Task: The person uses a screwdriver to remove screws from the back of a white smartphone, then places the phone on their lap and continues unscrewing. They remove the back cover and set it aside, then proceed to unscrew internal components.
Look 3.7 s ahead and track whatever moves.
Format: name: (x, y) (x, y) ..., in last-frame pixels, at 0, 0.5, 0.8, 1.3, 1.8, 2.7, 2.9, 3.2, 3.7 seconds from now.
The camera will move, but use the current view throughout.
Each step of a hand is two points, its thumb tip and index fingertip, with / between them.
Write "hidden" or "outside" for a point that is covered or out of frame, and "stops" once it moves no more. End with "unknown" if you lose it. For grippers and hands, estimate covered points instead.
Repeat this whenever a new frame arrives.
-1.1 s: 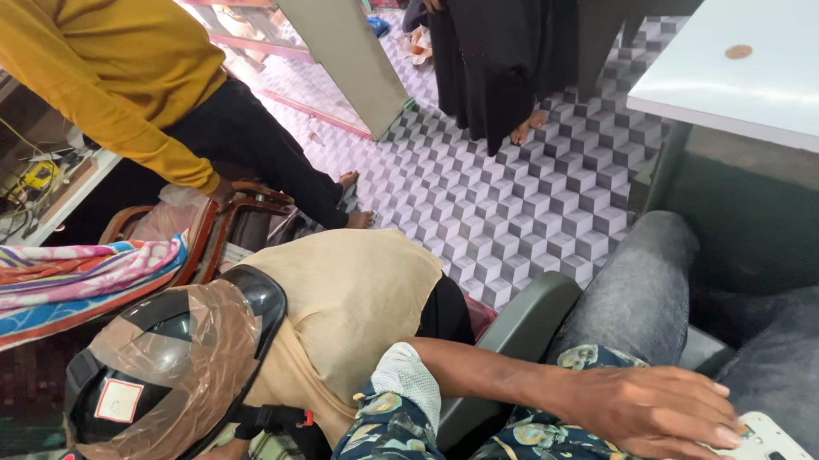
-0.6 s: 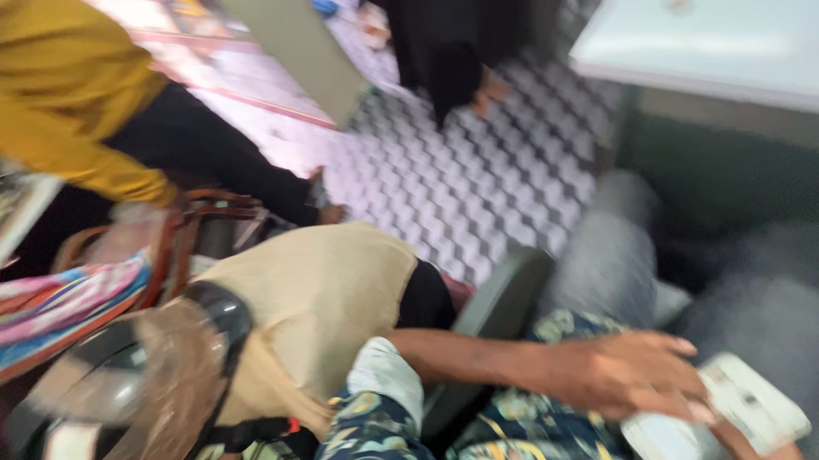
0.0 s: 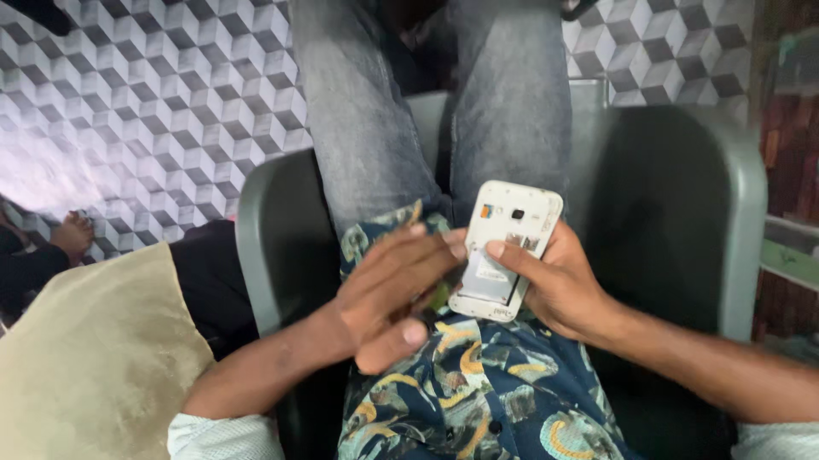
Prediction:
white smartphone with open back: (504, 252) (524, 56) outside outside outside outside outside outside outside
black and green screwdriver: (438, 298) (409, 10) outside outside outside outside outside outside outside
left hand: (413, 320)/(440, 256) (359, 38)/outside outside outside outside outside outside outside outside
right hand: (493, 247)/(477, 224) (522, 25)/(502, 18) outside outside outside outside outside outside outside

